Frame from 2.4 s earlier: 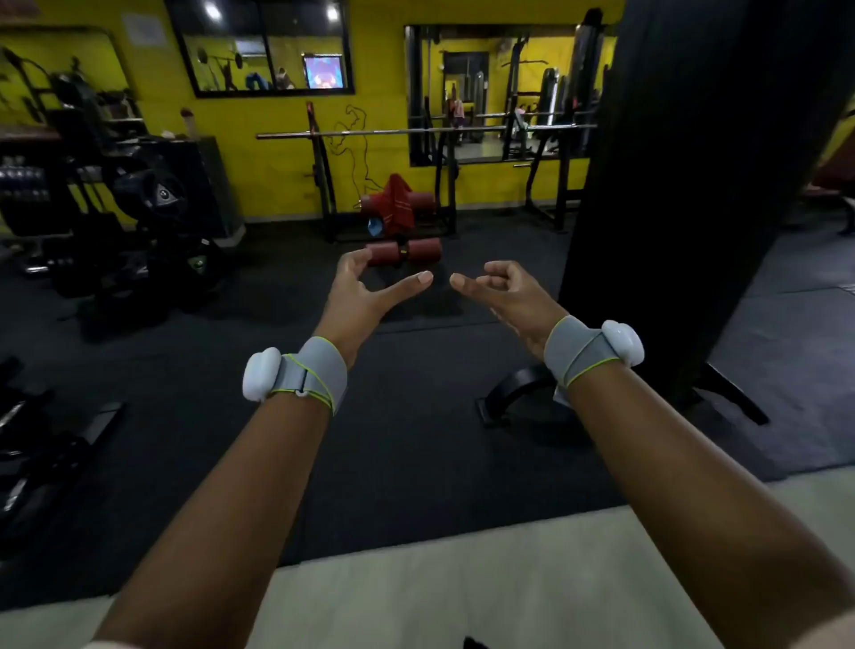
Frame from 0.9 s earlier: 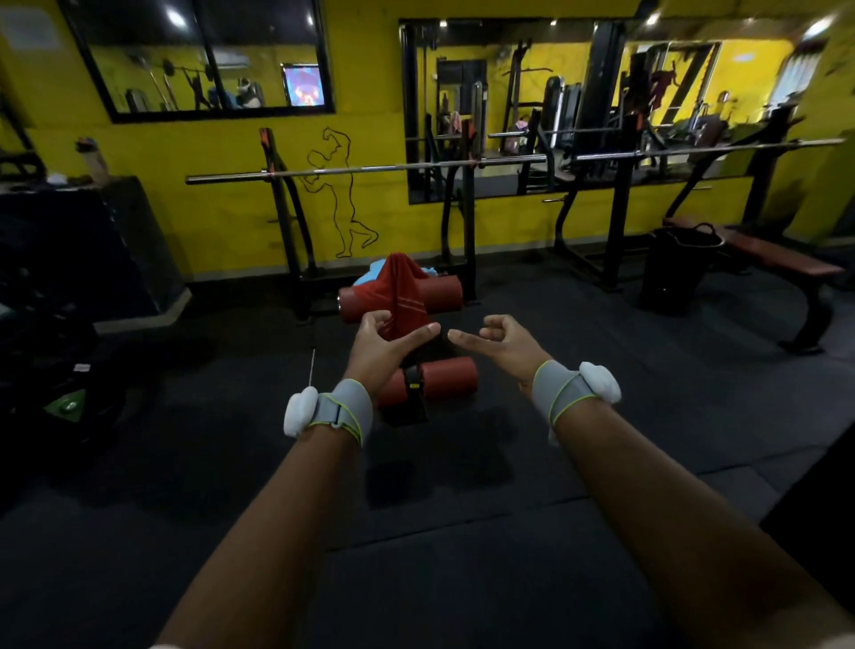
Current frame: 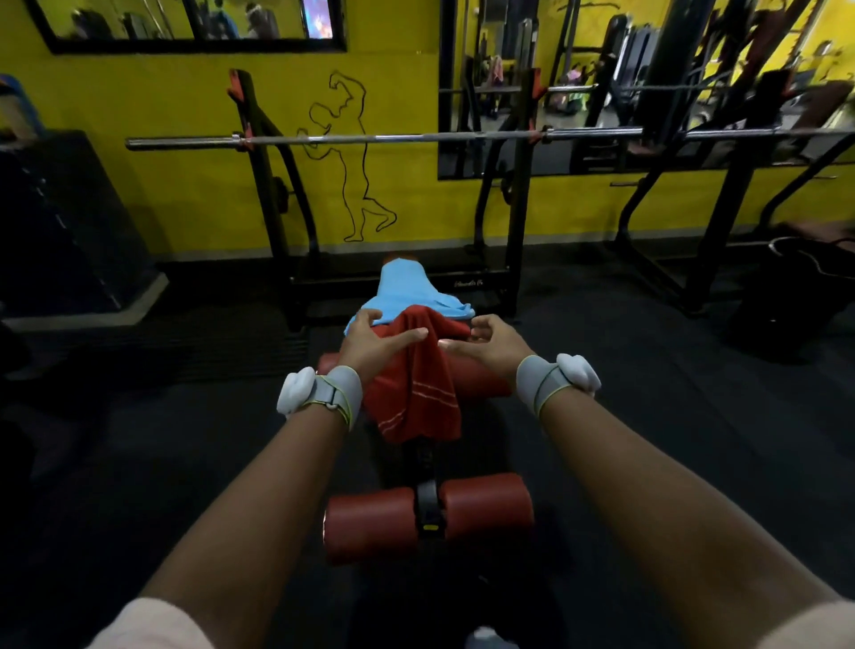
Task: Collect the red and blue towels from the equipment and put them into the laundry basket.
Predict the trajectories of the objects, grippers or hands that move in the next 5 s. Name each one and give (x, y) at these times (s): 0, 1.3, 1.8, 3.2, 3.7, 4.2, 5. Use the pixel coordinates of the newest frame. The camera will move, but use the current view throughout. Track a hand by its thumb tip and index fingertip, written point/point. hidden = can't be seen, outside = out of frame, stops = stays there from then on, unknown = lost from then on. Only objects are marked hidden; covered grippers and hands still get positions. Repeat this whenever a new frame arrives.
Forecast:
red towel: (415, 375) (404, 294) (359, 297) hidden (323, 258) (351, 254) (358, 232)
left hand: (433, 329)/(389, 313) (386, 255)/(385, 264) (345, 225)/(351, 213) unknown
right hand: (431, 343)/(461, 323) (411, 235)/(408, 242) (354, 248)/(356, 245) unknown

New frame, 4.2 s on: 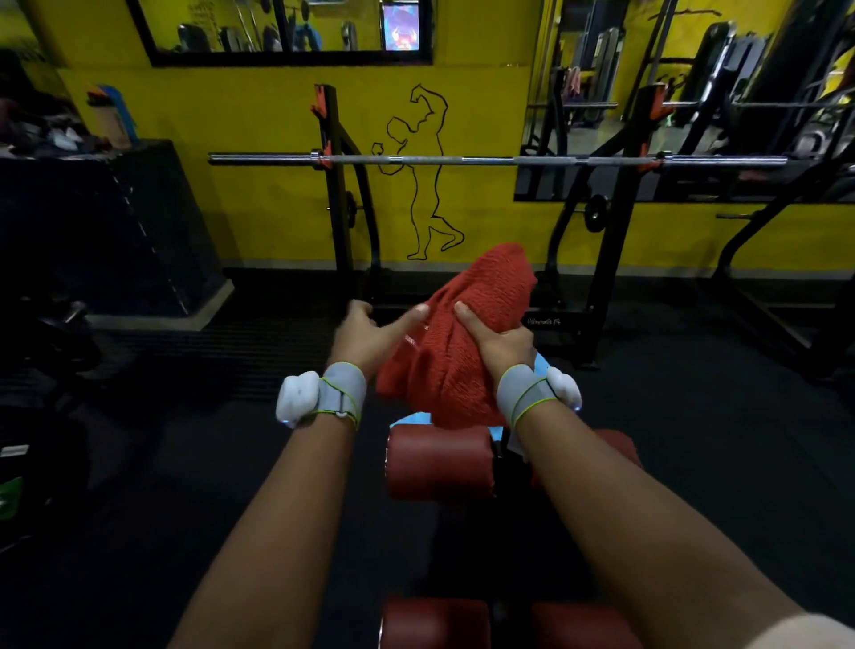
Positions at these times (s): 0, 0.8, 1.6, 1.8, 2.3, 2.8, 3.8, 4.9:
red towel: (461, 337) (475, 313) (469, 362) (498, 371) (731, 424) outside (724, 279) (524, 317)
left hand: (425, 307)/(380, 312) (400, 309)/(429, 358) (473, 307)/(469, 330) (500, 316)/(494, 326) (695, 340)/(689, 368) outside (678, 242)/(651, 259) (506, 330)/(494, 346)
right hand: (450, 303)/(477, 322) (491, 265)/(499, 298) (454, 311)/(465, 327) (492, 309)/(508, 320) (764, 340)/(717, 385) outside (734, 234)/(728, 266) (505, 290)/(510, 306)

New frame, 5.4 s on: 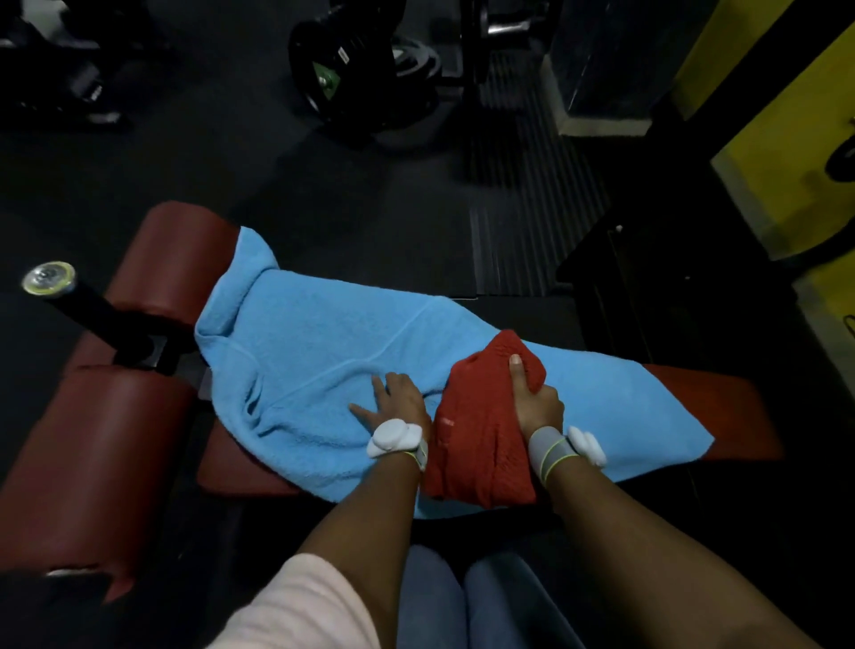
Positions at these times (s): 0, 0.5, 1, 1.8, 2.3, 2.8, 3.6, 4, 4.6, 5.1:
red towel: (484, 423) (565, 370) (460, 347) (466, 177) (469, 221) (424, 352) (400, 288) (410, 247) (423, 185) (246, 210)
light blue towel: (394, 375) (496, 316) (360, 328) (293, 270) (242, 149) (241, 196) (71, 73) (137, 136) (228, 223) (76, 213)
left hand: (404, 397)/(397, 377) (492, 135)/(484, 183) (413, 165)/(351, 209) (232, 163)/(262, 163) (111, 26)/(58, 40) outside (6, 7)/outside unknown
right hand: (517, 353)/(516, 391) (632, 280)/(623, 352) (504, 210)/(494, 268) (444, 190)/(453, 216) (510, 112)/(512, 213) (466, 213)/(459, 236) (449, 133)/(471, 226) unknown

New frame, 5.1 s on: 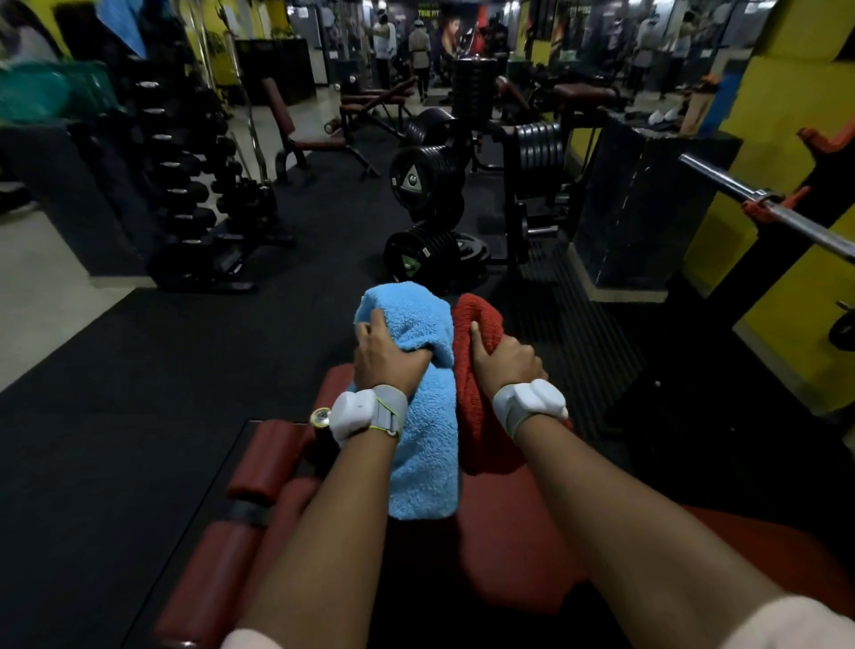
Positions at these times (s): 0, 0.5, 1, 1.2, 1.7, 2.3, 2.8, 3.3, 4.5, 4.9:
red towel: (478, 388) (425, 377) (228, 512) outside hidden hidden hidden hidden hidden hidden
light blue towel: (419, 391) (378, 401) outside outside hidden hidden hidden hidden hidden hidden
left hand: (423, 346)/(385, 314) (372, 347)/(313, 325) (59, 612)/outside unknown
right hand: (471, 322)/(491, 351) (408, 312)/(432, 339) (124, 493)/(193, 499) outside unknown

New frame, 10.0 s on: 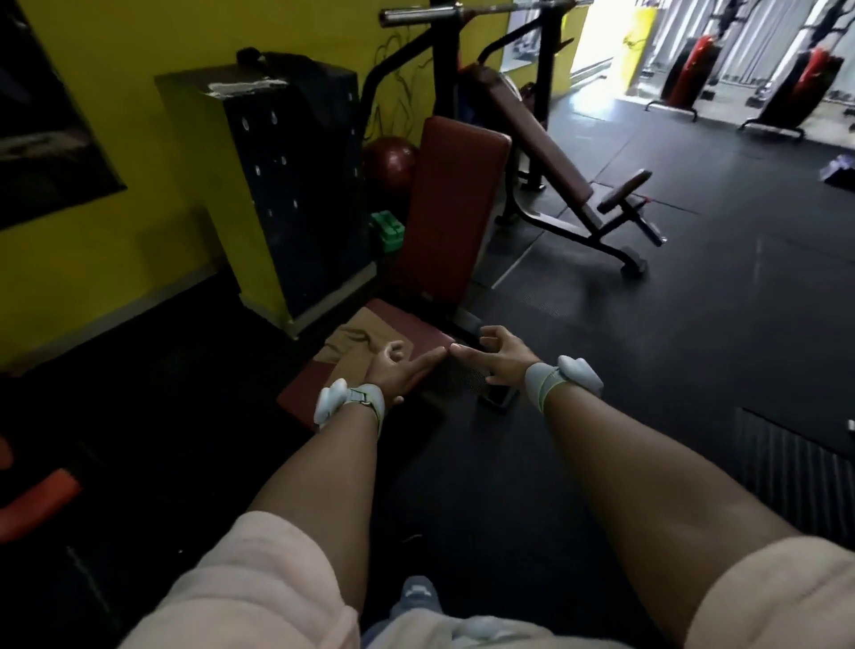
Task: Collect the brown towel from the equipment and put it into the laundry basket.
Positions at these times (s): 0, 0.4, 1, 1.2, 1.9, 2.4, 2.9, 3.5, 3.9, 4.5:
brown towel: (358, 347) (358, 347) (358, 347) (358, 347) (335, 297) (251, 236) (230, 291) outside hidden hidden
left hand: (438, 335)/(407, 331) (398, 253)/(374, 264) (366, 283)/(349, 313) (353, 304)/(353, 317) (344, 286)/(314, 288) (233, 259)/(220, 269) (177, 302)/(198, 295) outside unknown
right hand: (449, 336)/(472, 321) (407, 264)/(425, 265) (365, 306)/(369, 303) (363, 328)/(365, 320) (332, 278)/(329, 271) (263, 183)/(262, 193) (220, 239)/(210, 249) outside unknown

